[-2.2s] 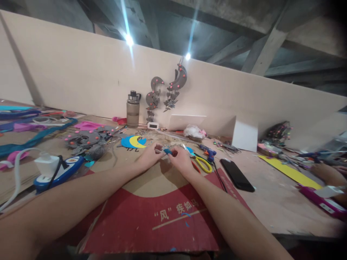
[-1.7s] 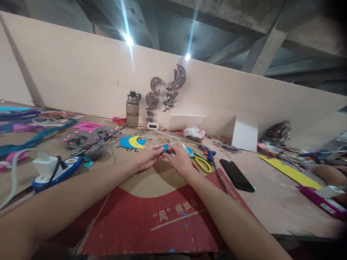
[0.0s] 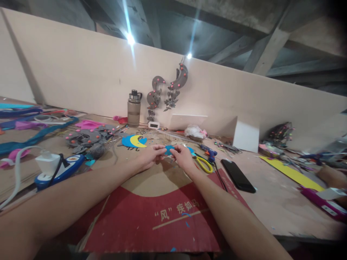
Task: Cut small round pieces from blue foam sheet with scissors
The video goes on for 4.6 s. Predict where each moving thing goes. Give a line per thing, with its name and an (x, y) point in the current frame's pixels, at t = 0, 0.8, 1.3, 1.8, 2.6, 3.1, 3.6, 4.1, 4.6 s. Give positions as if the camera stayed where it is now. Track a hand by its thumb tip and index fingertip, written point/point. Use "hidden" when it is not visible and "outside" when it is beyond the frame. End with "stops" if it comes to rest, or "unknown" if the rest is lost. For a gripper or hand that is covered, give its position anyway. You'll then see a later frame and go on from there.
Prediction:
right hand: (169, 149)/(171, 152) (167, 152)/(169, 151) (169, 148)/(169, 148) (170, 149)/(171, 151) (171, 148)/(171, 142) (170, 151)/(171, 148) (168, 154)/(168, 150) (164, 155)/(163, 144) (163, 157)/(160, 146)

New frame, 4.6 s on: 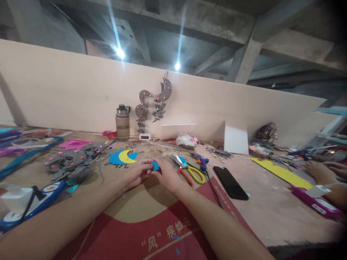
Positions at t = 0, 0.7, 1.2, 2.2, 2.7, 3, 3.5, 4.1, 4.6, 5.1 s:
left hand: (155, 167)/(154, 167) (157, 166)/(154, 164) (154, 162)/(153, 163) (154, 162)/(154, 162) (157, 167)/(154, 166) (156, 167)/(156, 167) (155, 174)/(154, 175) stops
right hand: (153, 173)/(149, 162) (155, 172)/(152, 161) (157, 169)/(155, 159) (157, 167)/(156, 155) (156, 170)/(154, 161) (159, 166)/(155, 164) (159, 173)/(156, 171) (159, 174)/(156, 173) stops

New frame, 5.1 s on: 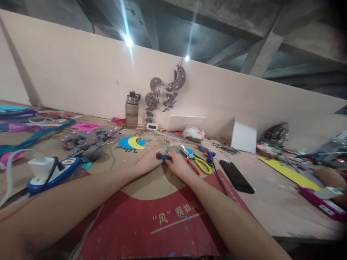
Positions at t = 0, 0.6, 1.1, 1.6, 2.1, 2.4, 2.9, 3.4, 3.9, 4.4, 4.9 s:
small round blue foam piece: (164, 157) (164, 157) (165, 155) (165, 156) (166, 157) (165, 157) (165, 157) (159, 148) (173, 140) (184, 140) (183, 144)
left hand: (161, 160)/(162, 160) (161, 159)/(162, 159) (162, 156)/(164, 156) (162, 158)/(164, 159) (163, 156)/(164, 155) (162, 157)/(163, 158) (162, 158)/(163, 158) (160, 148)/(156, 148) (173, 141)/(171, 140) (185, 140)/(184, 139) unknown

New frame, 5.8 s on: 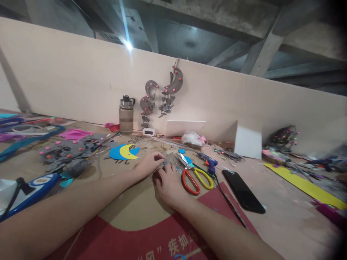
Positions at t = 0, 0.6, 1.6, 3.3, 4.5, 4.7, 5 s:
scissors with red and yellow handles: (194, 176) (189, 175) (160, 185) (170, 188) stops
left hand: (163, 160)/(165, 160) (163, 162)/(165, 163) (148, 137)/(149, 136) (172, 178)/(169, 181) stops
right hand: (158, 179)/(156, 173) (184, 169)/(187, 163) (162, 187)/(162, 175) (196, 160)/(195, 163) unknown

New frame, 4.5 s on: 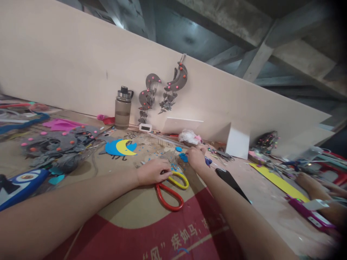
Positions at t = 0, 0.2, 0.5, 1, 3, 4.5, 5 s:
scissors with red and yellow handles: (170, 186) (170, 186) (170, 186) (164, 183) (208, 183) (200, 188) (200, 188)
left hand: (172, 174)/(168, 177) (172, 174)/(169, 177) (172, 174)/(168, 177) (151, 141)/(149, 148) (210, 258)/(210, 231) (133, 139)/(129, 142) (123, 137)/(113, 136)

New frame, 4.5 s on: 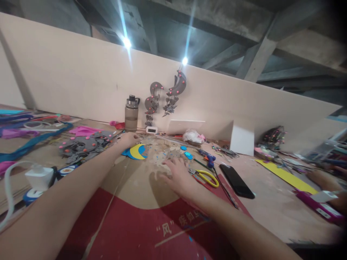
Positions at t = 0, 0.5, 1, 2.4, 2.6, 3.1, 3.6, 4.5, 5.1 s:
stack of yellow and blue foam crescents: (134, 152) (134, 151) (137, 152) (163, 163) (166, 161) (165, 164) (172, 153) (173, 161) (170, 163)
left hand: (142, 140)/(139, 143) (133, 139)/(125, 138) (139, 143)/(134, 141) (166, 155)/(166, 148) (167, 153)/(167, 145) (165, 147)/(165, 146) (164, 146)/(174, 149) (167, 156)/(173, 160) (166, 149)/(173, 158)
right hand: (162, 176)/(162, 166) (149, 184)/(148, 177) (149, 184)/(148, 177) (165, 169)/(165, 162) (167, 169)/(166, 161) (165, 171)/(168, 155) (171, 158)/(175, 153) (162, 171)/(172, 144) (161, 176)/(171, 146)

